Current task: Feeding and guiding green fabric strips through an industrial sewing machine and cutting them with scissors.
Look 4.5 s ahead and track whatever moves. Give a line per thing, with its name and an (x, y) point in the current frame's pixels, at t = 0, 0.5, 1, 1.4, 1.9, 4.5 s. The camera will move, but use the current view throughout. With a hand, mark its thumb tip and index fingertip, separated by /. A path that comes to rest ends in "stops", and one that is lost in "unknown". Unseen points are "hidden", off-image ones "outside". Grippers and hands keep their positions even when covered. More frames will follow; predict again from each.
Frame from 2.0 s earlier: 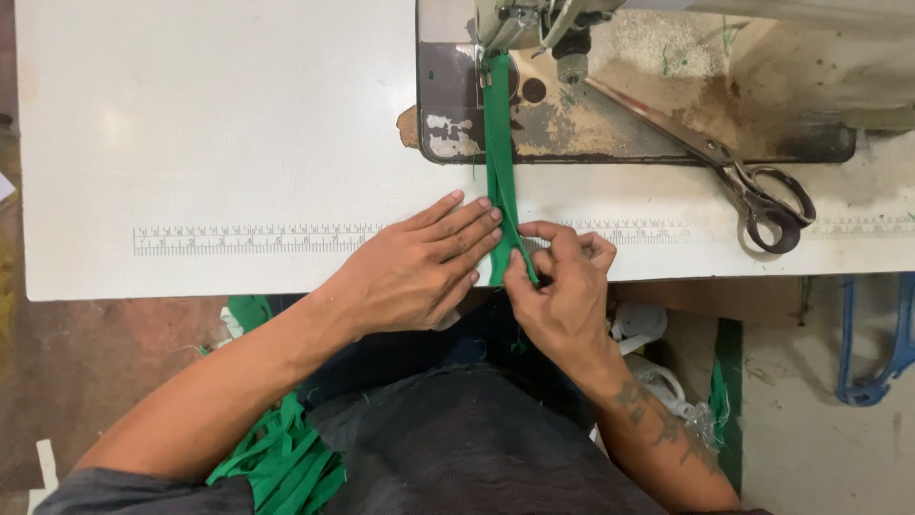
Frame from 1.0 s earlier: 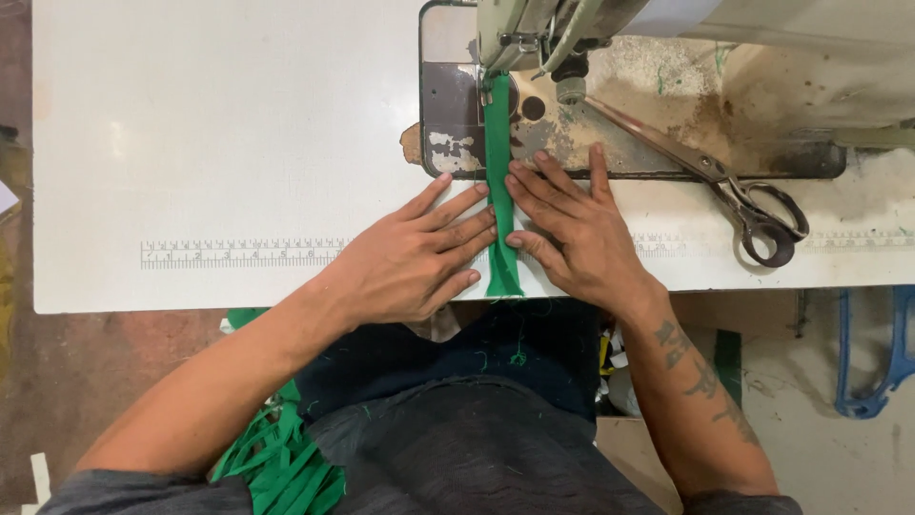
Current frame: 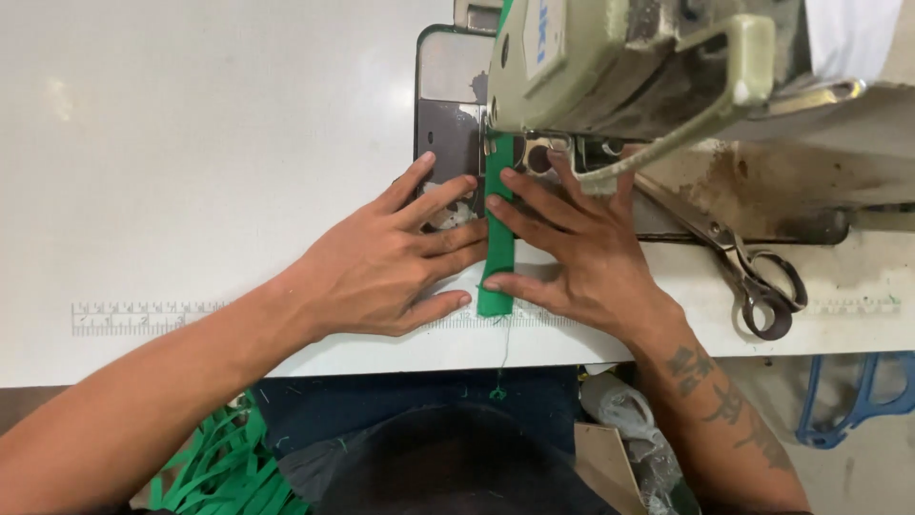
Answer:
long green fabric strip: (499, 217) (501, 207) (501, 216) (499, 210) (503, 210) (500, 35)
left hand: (470, 305)/(489, 247) (472, 251)/(495, 213) (485, 279)/(475, 261) (483, 291)/(484, 278) (489, 342)/(493, 287) (295, 0)/outside
right hand: (492, 287)/(491, 203) (478, 287)/(527, 243) (510, 266)/(529, 266) (495, 274)/(507, 276) (499, 280)/(503, 280) (678, 170)/(704, 146)

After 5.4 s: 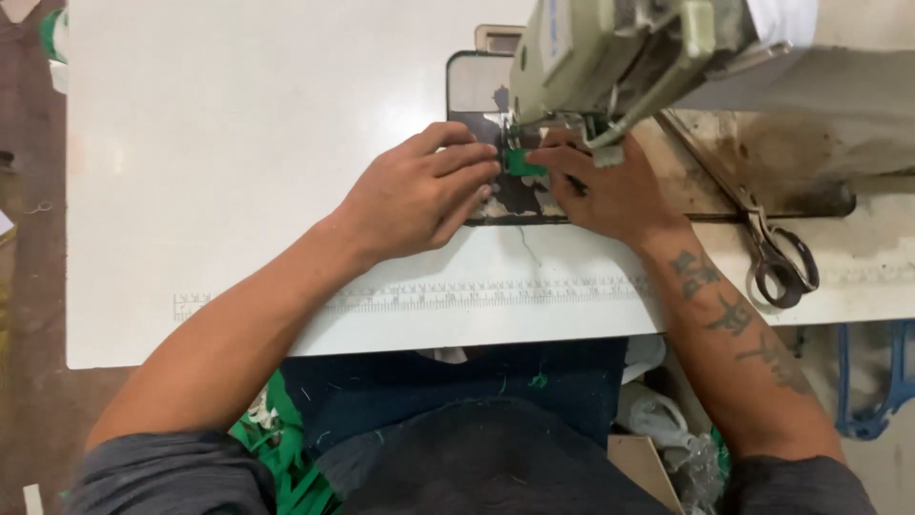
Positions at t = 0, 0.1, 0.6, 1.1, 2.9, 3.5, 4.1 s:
long green fabric strip: (523, 162) (519, 161) (523, 158) (552, 138) (535, 436) (515, 361) (561, 354)
left hand: (487, 187)/(495, 168) (495, 198)/(503, 176) (508, 215)/(501, 167) (467, 158)/(442, 89) (572, 165)/(581, 151) (482, 413)/(488, 404) (530, 342)/(561, 279)
right hand: (548, 157)/(546, 147) (542, 177)/(535, 159) (541, 171)/(529, 159) (532, 188)/(525, 132) (603, 425)/(595, 385) (599, 281)/(599, 282) (502, 450)/(477, 434)

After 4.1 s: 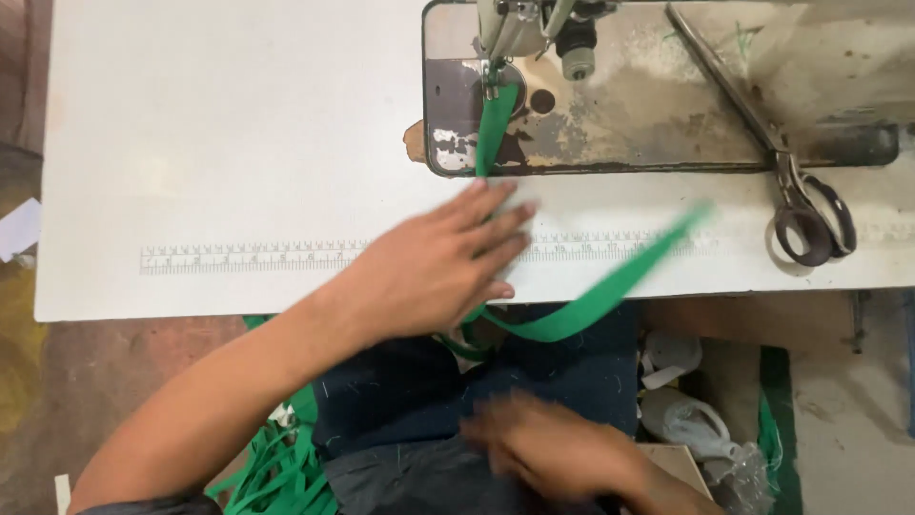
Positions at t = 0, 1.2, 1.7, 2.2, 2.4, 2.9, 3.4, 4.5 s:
long green fabric strip: (550, 326) (519, 206) (521, 199) (526, 224) (517, 241) (517, 202) stops
left hand: (505, 302)/(539, 233) (502, 227)/(507, 186) (494, 218)/(517, 178) (494, 221)/(532, 191) (494, 231)/(528, 191) (489, 269)/(518, 234) (493, 267)/(521, 219) (492, 269)/(518, 216)
right hand: (492, 439)/(466, 421) (507, 235)/(505, 146) (513, 216)/(514, 141) (526, 353)/(536, 365) (507, 415)/(517, 414) (510, 275)/(506, 188) (512, 252)/(508, 180) (511, 257)/(507, 180)

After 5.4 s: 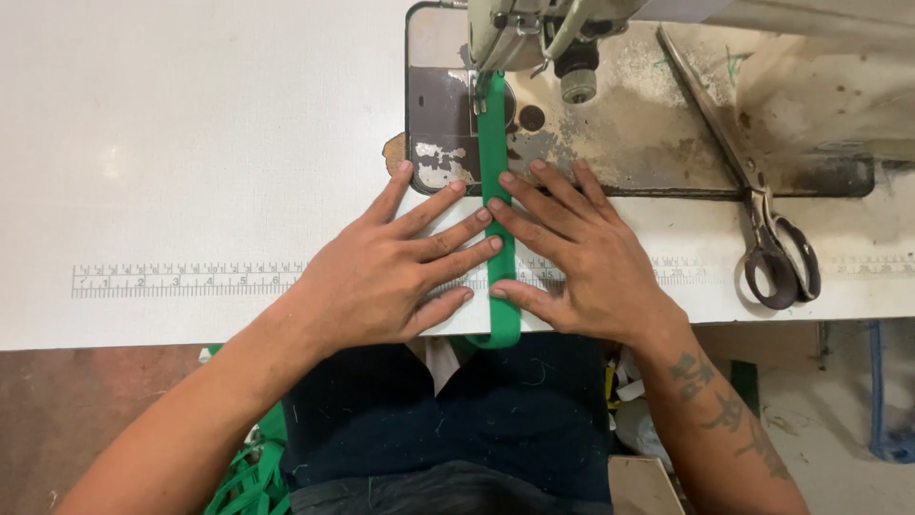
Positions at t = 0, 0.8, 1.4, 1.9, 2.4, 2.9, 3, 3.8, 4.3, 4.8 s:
long green fabric strip: (499, 222) (502, 221) (503, 215) (500, 217) (502, 216) (502, 216) (501, 212) (499, 212) (501, 184) (502, 190)
left hand: (475, 300)/(505, 243) (474, 295)/(501, 240) (476, 294)/(504, 239) (475, 295)/(503, 242) (476, 295)/(506, 241) (476, 296)/(506, 245) (474, 295)/(505, 250) outside unknown
right hand: (494, 291)/(491, 202) (496, 283)/(490, 198) (496, 286)/(492, 198) (494, 290)/(491, 199) (494, 288)/(492, 197) (495, 287)/(490, 205) (495, 290)/(490, 209) (487, 262)/(491, 183) (490, 199)/(490, 117) (506, 177)/(491, 124)

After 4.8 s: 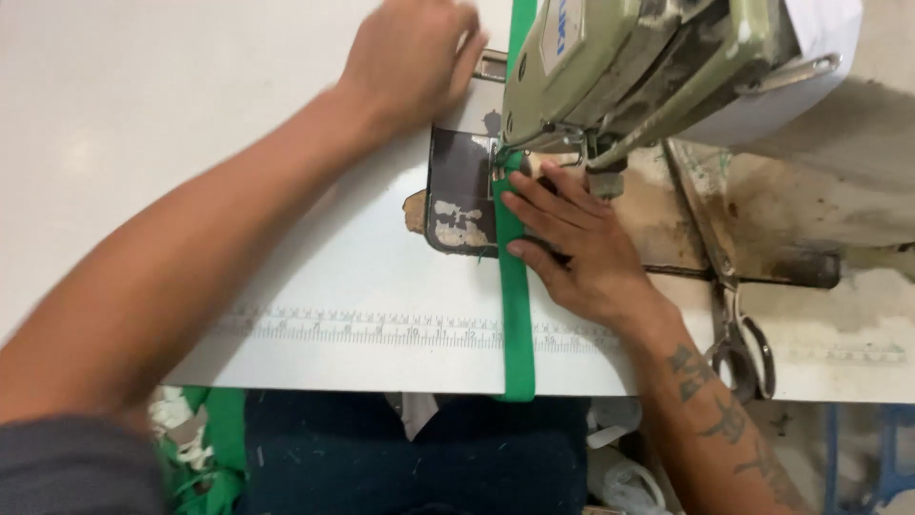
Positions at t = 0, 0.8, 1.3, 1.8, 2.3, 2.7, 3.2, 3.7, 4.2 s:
long green fabric strip: (512, 257) (499, 279) (510, 280) stops
left hand: (480, 36)/(457, 48) (490, 285)/(503, 205) (492, 336)/(509, 263) (495, 343)/(510, 293) stops
right hand: (516, 244)/(509, 197) (499, 241)/(509, 189) (498, 310)/(506, 235) (496, 318)/(503, 253) stops

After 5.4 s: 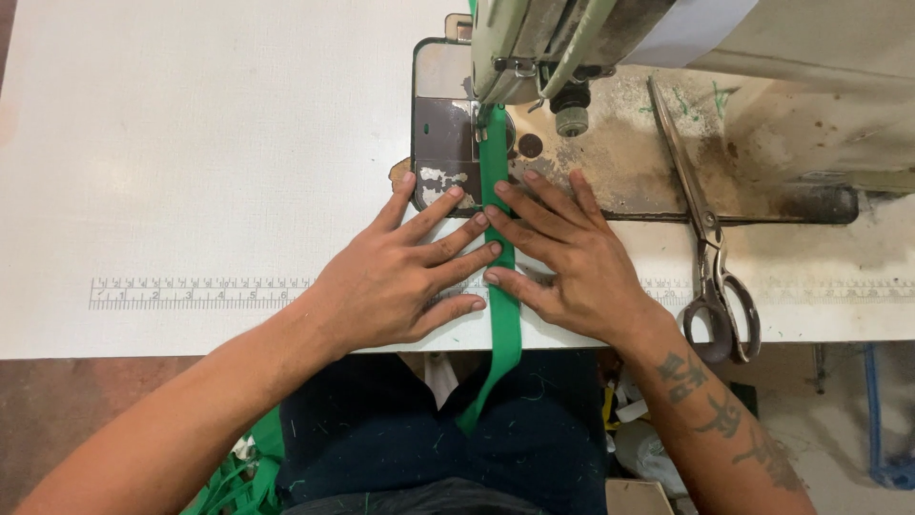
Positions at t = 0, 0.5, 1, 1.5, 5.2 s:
long green fabric strip: (500, 246) (500, 251) (500, 251) (499, 241) (173, 346)
large metal scissors: (708, 237) (708, 237) (708, 237) (708, 237) (738, 210)
left hand: (482, 306)/(499, 247) (482, 305)/(499, 247) (481, 307)/(500, 249) (482, 307)/(501, 249) (249, 387)/(231, 392)
right hand: (492, 275)/(487, 210) (492, 275)/(488, 211) (491, 275)/(486, 212) (492, 274)/(488, 212) (756, 309)/(763, 231)

